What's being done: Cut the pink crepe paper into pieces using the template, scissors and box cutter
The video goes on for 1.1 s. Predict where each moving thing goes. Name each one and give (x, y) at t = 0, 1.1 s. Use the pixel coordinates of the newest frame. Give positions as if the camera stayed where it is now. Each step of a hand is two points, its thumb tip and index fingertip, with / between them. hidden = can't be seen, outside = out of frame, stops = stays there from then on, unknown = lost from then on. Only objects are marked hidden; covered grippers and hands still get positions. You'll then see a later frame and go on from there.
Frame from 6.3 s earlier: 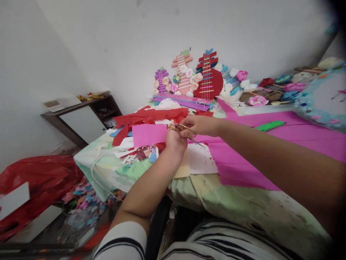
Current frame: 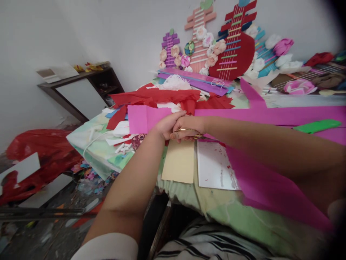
right hand: (169, 140)/(179, 142) (168, 132)/(182, 140)

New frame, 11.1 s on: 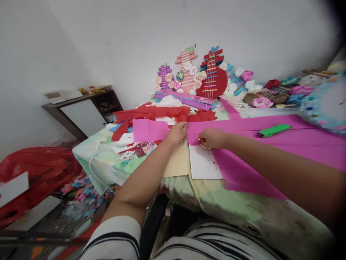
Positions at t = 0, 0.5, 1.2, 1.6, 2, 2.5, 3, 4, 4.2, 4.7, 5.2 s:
gold-handled scissors: (205, 145) (204, 138) (208, 137) (210, 136) (210, 135) (211, 136) (228, 125) outside (306, 115) (274, 111) (339, 132)
large pink crepe paper sheet: (257, 153) (256, 153) (259, 154) (259, 154) (259, 154) (259, 154) (265, 159) (265, 159) (265, 159) (263, 161) (269, 159)
left hand: (187, 126)/(190, 128) (193, 137)/(191, 140) (195, 145)/(196, 146) (193, 144)/(192, 146) (195, 142)/(194, 144) (199, 144)/(198, 146) (159, 105)/(159, 105) (226, 105)/(232, 104) (217, 96)/(218, 92) (208, 148)/(203, 145) (198, 138)/(198, 140)
right hand: (203, 144)/(205, 145) (202, 137)/(206, 140) (205, 136)/(207, 138) (206, 136)/(209, 138) (206, 135)/(208, 138) (205, 136)/(207, 138) (211, 124)/(221, 127) (325, 79)/(302, 97) (294, 85)/(278, 100) (285, 83)/(267, 100) (302, 103)/(308, 113)

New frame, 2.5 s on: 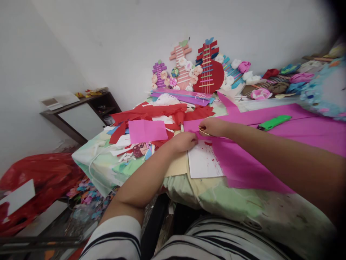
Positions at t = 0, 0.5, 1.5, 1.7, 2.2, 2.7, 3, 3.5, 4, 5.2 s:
gold-handled scissors: (207, 133) (223, 121) outside (313, 101) (277, 101) outside (341, 113) (263, 148) (226, 153) outside
large pink crepe paper sheet: (258, 148) (265, 153) (265, 153) (265, 153) (263, 155) (269, 153) (266, 154) (271, 151) (267, 143) (267, 157)
left hand: (197, 142)/(196, 144) (152, 105)/(151, 105) (223, 100)/(229, 98) (213, 90)/(213, 87) (206, 145)/(201, 142) (195, 136)/(196, 138) (189, 134)/(191, 136) (193, 143)/(189, 128) (187, 158)/(186, 145) (251, 206)/(247, 186)
right hand: (202, 133)/(205, 135) (207, 120)/(218, 123) (324, 65)/(300, 86) (291, 74)/(276, 90) (281, 71)/(263, 91) (300, 93)/(306, 103) (304, 107)/(326, 113) (246, 142)/(252, 142) (214, 153)/(214, 141) outside

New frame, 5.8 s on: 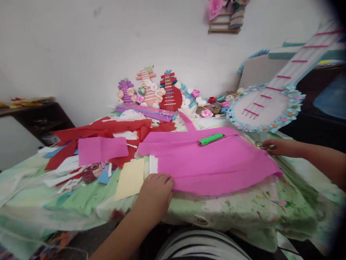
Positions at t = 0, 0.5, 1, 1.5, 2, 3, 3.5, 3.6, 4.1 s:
large pink crepe paper sheet: (211, 162) (212, 163) (199, 160) (195, 158) (198, 158) (198, 157) (199, 155) (199, 156) (198, 160)
green box cutter: (211, 139) (211, 139) (211, 139) (211, 139) (211, 139) (211, 139) (211, 139) (211, 139) (197, 138)
left hand: (168, 189)/(173, 185) (163, 189)/(166, 185) (162, 190)/(162, 187) (162, 196)/(163, 184) (174, 185)/(166, 170) (182, 202)/(173, 183) (181, 185)/(174, 186) (181, 185)/(176, 185) (178, 178)/(182, 176)
right hand: (267, 151)/(265, 150) (167, 156)/(170, 146) (155, 155)/(159, 144) (153, 155)/(156, 144) (155, 160)/(157, 146) (153, 166)/(152, 150) (153, 167)/(152, 150) (153, 168)/(152, 151) (200, 140)/(200, 132)

